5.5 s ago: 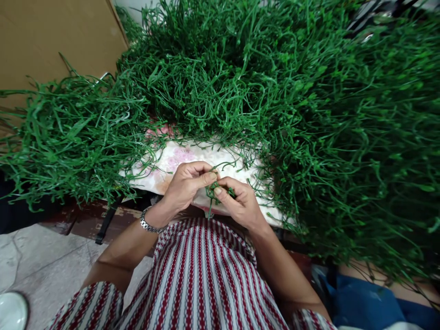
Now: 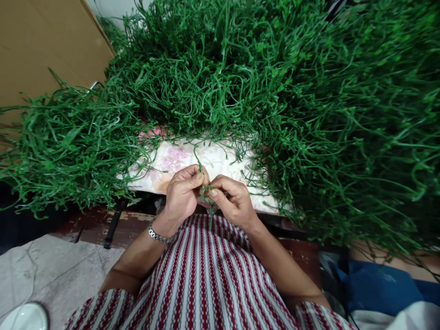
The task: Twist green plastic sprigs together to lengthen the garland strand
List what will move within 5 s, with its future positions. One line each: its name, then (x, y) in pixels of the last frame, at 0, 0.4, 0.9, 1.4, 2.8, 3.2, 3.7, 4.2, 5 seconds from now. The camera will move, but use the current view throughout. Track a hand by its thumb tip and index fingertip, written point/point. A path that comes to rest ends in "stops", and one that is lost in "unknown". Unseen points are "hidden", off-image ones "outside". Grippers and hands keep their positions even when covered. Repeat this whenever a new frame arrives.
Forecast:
small green plastic sprig: (207, 191) (210, 187) (212, 197) (213, 198) (210, 189) (205, 190) (194, 199) (167, 180) outside
left hand: (206, 172)/(202, 182) (213, 184)/(214, 185) (210, 191)/(200, 201) (213, 197)/(200, 205) (205, 183)/(199, 195) (203, 179)/(203, 187) (195, 175)/(188, 191) (148, 160)/(157, 170) unknown
right hand: (210, 191)/(209, 196) (211, 189)/(207, 188) (210, 199)/(209, 204) (211, 200)/(209, 203) (218, 185)/(214, 189) (209, 192)/(210, 201) (209, 205)/(210, 214) (236, 180)/(229, 187) (231, 180)/(226, 185)

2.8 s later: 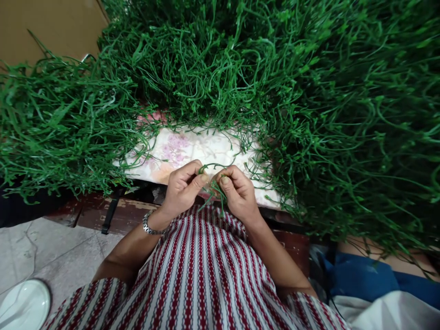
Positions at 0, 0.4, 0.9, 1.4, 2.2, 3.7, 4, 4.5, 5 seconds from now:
small green plastic sprig: (213, 181) (208, 181) (197, 191) (169, 169) hidden hidden hidden hidden hidden
bunch of green plastic sprigs: hidden hidden hidden hidden hidden hidden hidden (288, 99) (211, 184)
left hand: (208, 175)/(202, 186) (207, 169)/(207, 179) (199, 165)/(190, 182) (148, 145)/(157, 157) unknown
right hand: (222, 177)/(217, 181) (212, 184)/(213, 193) (212, 198)/(212, 207) (242, 172)/(233, 179) (236, 172)/(230, 177) (361, 69)/(361, 43) (230, 103)/(232, 73) (302, 132)/(300, 97) (210, 196)/(197, 191)

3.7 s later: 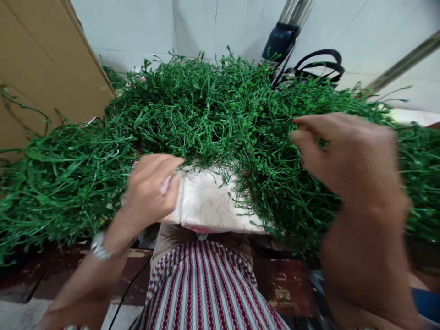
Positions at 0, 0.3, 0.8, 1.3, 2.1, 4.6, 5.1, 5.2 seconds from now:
bunch of green plastic sprigs: hidden hidden (238, 159) (200, 215) (195, 257) hidden (164, 226) (166, 226)
left hand: (186, 176)/(195, 164) (193, 162)/(197, 163) (187, 158)/(192, 155) (202, 201)/(206, 195) (182, 229)/(188, 240) unknown
right hand: (270, 142)/(269, 128) (208, 151)/(207, 132) (250, 176)/(242, 161) (200, 227)/(189, 224) (207, 161)/(195, 151) (233, 187)/(232, 176) (215, 199)/(206, 182) (210, 200)/(201, 188)

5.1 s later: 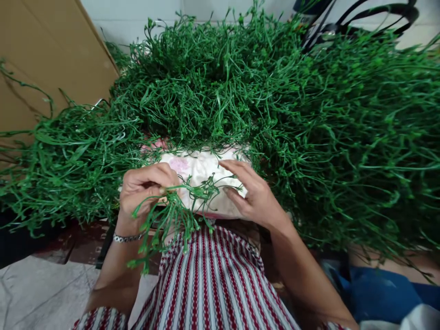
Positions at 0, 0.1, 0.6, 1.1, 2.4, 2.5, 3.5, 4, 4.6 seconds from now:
bunch of green plastic sprigs: (172, 213) (174, 213) (211, 175) (212, 180) (216, 200) (215, 201) (217, 207) (210, 193) (212, 192)
left hand: (164, 189)/(171, 189) (171, 188)/(176, 188) (172, 158)/(183, 148) (199, 176)/(206, 155) (209, 198)/(212, 202) (208, 198)/(211, 202) (212, 209)/(214, 204) (212, 203)/(212, 198) (206, 199)/(210, 198)
right hand: (227, 186)/(218, 168) (222, 187)/(212, 173) (241, 178)/(237, 183) (232, 184)/(227, 189) (218, 200)/(215, 196) (220, 200)/(217, 198) (229, 204)/(228, 208) (221, 191)/(223, 196) (221, 196)/(221, 196)

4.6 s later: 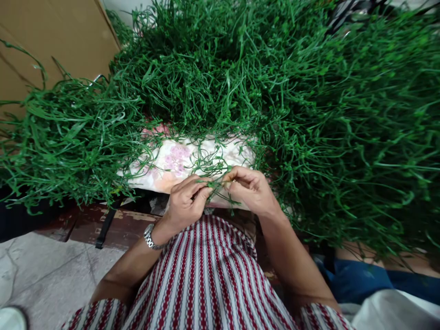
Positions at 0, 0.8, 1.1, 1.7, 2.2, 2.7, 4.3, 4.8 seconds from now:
bunch of green plastic sprigs: (214, 182) (215, 180) (217, 182) (218, 183) (210, 187) (211, 189) (183, 187) (201, 193)
left hand: (208, 188)/(213, 188) (212, 191)/(214, 196) (212, 191)/(214, 197) (213, 193)/(215, 197) (201, 186)/(202, 188) (211, 187)/(213, 186) (198, 181)/(192, 183) (203, 179)/(200, 179)
right hand: (224, 186)/(224, 186) (227, 191)/(229, 188) (227, 190)/(229, 184) (224, 189)/(231, 196) (251, 199)/(252, 212) (214, 191)/(214, 189) (233, 203)/(229, 215) unknown

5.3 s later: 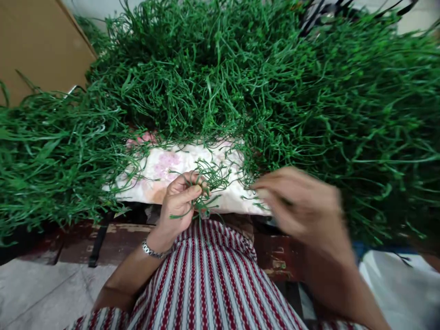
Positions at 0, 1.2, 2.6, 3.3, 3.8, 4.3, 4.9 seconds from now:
bunch of green plastic sprigs: (199, 198) (199, 205) (191, 214) (190, 217) (191, 218) (193, 221) (189, 218)
left hand: (203, 186)/(197, 184) (204, 196)/(200, 195) (194, 192)/(191, 199) (195, 196)/(190, 203) (195, 199)/(191, 205) (199, 200)/(196, 208) (199, 198)/(195, 201)

